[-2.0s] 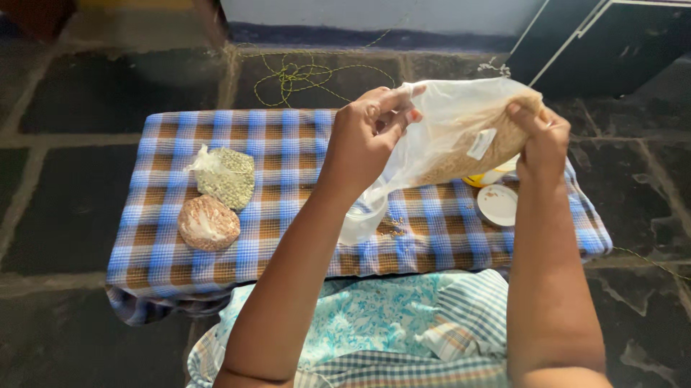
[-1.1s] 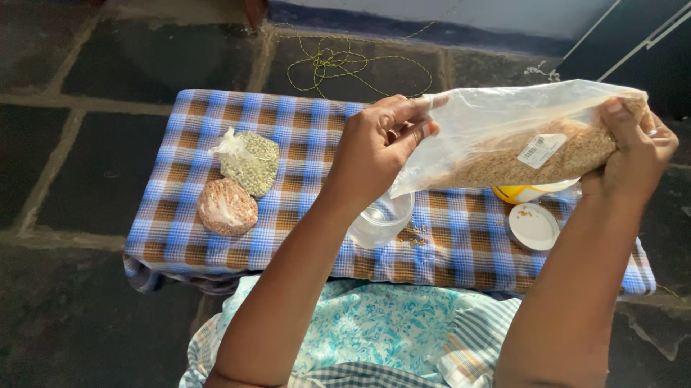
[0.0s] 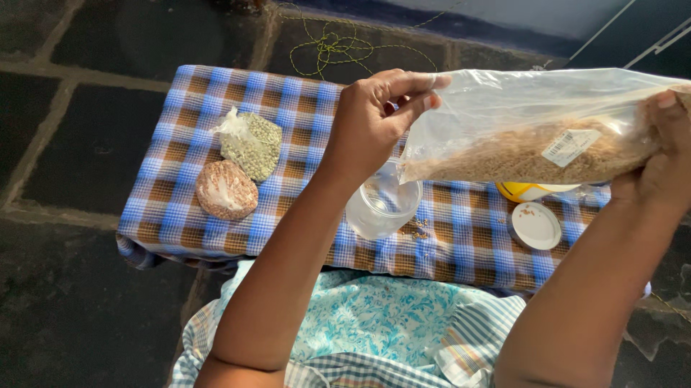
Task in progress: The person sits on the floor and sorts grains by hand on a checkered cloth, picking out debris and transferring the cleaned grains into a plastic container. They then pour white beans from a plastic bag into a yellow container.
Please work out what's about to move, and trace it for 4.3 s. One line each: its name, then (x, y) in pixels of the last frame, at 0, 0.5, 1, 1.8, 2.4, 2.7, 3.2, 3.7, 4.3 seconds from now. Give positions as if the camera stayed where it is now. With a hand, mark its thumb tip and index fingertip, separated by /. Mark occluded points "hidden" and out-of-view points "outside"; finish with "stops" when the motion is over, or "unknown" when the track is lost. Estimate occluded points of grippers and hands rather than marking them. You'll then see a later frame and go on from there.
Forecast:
right hand: (663, 99)/(664, 88) (670, 106)/(671, 97) (669, 108)/(658, 96) (669, 107)/(656, 94) (671, 104)/(657, 92) (669, 105)/(658, 94) (668, 107)/(656, 97) (666, 109)/(656, 100) (668, 113)/(658, 106)

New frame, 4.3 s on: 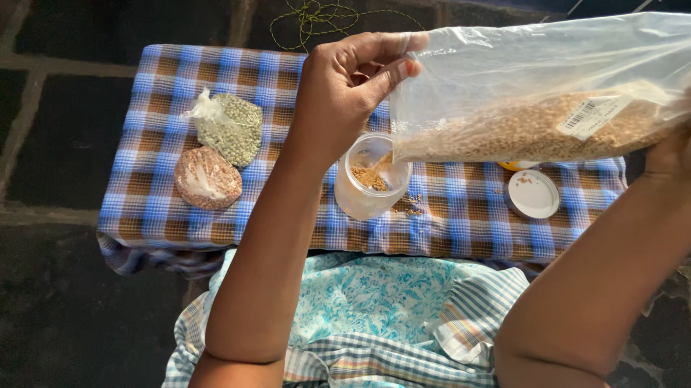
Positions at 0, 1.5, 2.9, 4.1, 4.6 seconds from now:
large clear plastic grain bag with barcode label: (540, 92) (556, 92) (555, 102) (543, 107) (543, 108)
left hand: (413, 68)/(420, 41) (409, 69)/(418, 44) (400, 79)/(412, 55) (402, 79)/(411, 64) (398, 86)/(408, 68)
right hand: (685, 62)/(674, 54) outside outside (677, 62)/outside (689, 56)/outside

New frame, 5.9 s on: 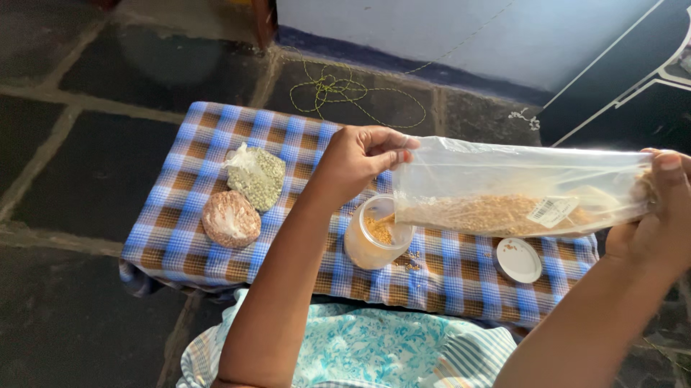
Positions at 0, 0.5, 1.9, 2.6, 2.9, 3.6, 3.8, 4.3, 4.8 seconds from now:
left hand: (402, 157)/(415, 144) (400, 156)/(414, 144) (400, 154)/(411, 142) (400, 155)/(410, 143) (397, 153)/(409, 143) (396, 158)/(406, 145) (396, 160)/(403, 149) (390, 162)/(399, 152) (384, 166)/(391, 162)
right hand: (660, 169)/(653, 174) (658, 167)/(649, 171) (668, 168)/(662, 163) (670, 171)/(656, 169) (669, 177)/(658, 181) (673, 171)/(655, 174) (677, 170)/(651, 167) (682, 177)/(652, 177) (687, 157)/(645, 153)

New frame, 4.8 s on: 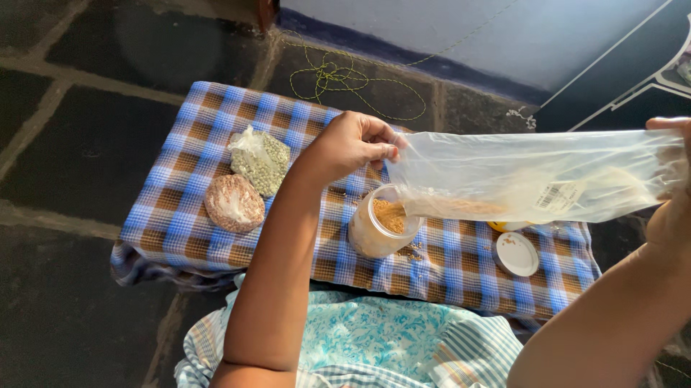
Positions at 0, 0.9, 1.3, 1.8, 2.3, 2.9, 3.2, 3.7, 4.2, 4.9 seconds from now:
large clear plastic grain bag with barcode label: (531, 176) (473, 180) (454, 177) (456, 172) (458, 157) (456, 158) (458, 159) (452, 160) (450, 172) (501, 212)
left hand: (397, 150)/(404, 147) (355, 156)/(356, 153) (353, 159)/(352, 155) (349, 147)/(350, 143) (349, 152)/(351, 150) (348, 157)/(349, 153) (348, 158)/(349, 154) (348, 159)/(349, 156) (349, 159)/(349, 156) (353, 211)/(351, 198)
right hand: outside/(653, 151) (565, 138)/(575, 108) (548, 195)/(557, 168) (557, 174)/(563, 168) (572, 147)/(578, 138) (580, 147)/(581, 138) (578, 147)/(577, 142) (562, 138)/(560, 121) (521, 173)/(559, 124) (626, 247)/(642, 228)

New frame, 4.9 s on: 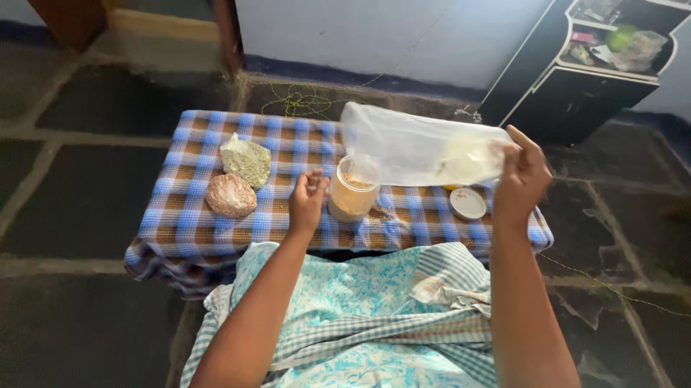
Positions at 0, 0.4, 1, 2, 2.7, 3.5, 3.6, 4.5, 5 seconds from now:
large clear plastic grain bag with barcode label: (426, 148) (490, 168) (543, 297) hidden hidden hidden hidden hidden hidden
clear plastic jar: (354, 188) (354, 188) (354, 188) (354, 188) (355, 189) (362, 180) (362, 180) (321, 168) (322, 166)
small round metal lid with white inside: (468, 203) (468, 203) (468, 203) (468, 203) (463, 212) (381, 151) (376, 155) (419, 195) (419, 195)
left hand: (326, 180)/(323, 172) (355, 223)/(351, 212) (343, 227)/(342, 217) (326, 212)/(318, 200) (362, 220)/(324, 175) (381, 194)/(345, 152) (380, 194)/(345, 152) (342, 173)/(303, 139) (346, 166)/(300, 137)
right hand: (507, 148)/(512, 132) (543, 230)/(548, 220) (569, 352)/(569, 344) (526, 256)/(529, 247) (476, 219)/(479, 222) (399, 172)/(405, 155) (396, 174)/(401, 157) (380, 204)/(393, 180) (344, 190)/(340, 182)

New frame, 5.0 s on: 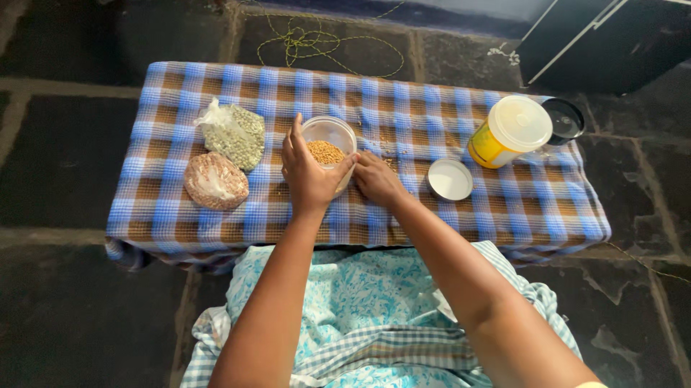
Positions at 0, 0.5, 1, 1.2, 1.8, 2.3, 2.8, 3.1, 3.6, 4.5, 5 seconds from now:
clear plastic jar: (327, 151) (328, 148) (329, 149) (329, 149) (328, 148) (327, 147) (326, 147) (326, 147) (325, 145) (356, 167) (360, 167)
left hand: (358, 155)/(296, 118) (357, 155)/(298, 119) (356, 155)/(301, 119) (356, 155)/(302, 121) (358, 154)/(301, 120) (356, 153)/(302, 120) (355, 151)/(300, 119) (355, 152)/(300, 119) (354, 151)/(298, 118) (379, 190)/(337, 123) (382, 195)/(342, 119)
right hand: (354, 174)/(349, 164) (387, 150)/(393, 136) (348, 161)/(344, 140) (356, 178)/(357, 153) (379, 172)/(373, 160) (381, 170)/(369, 160) (389, 179)/(398, 164) (352, 192)/(365, 164) (389, 189)/(390, 167) (393, 193)/(389, 190) (406, 143)/(392, 133)

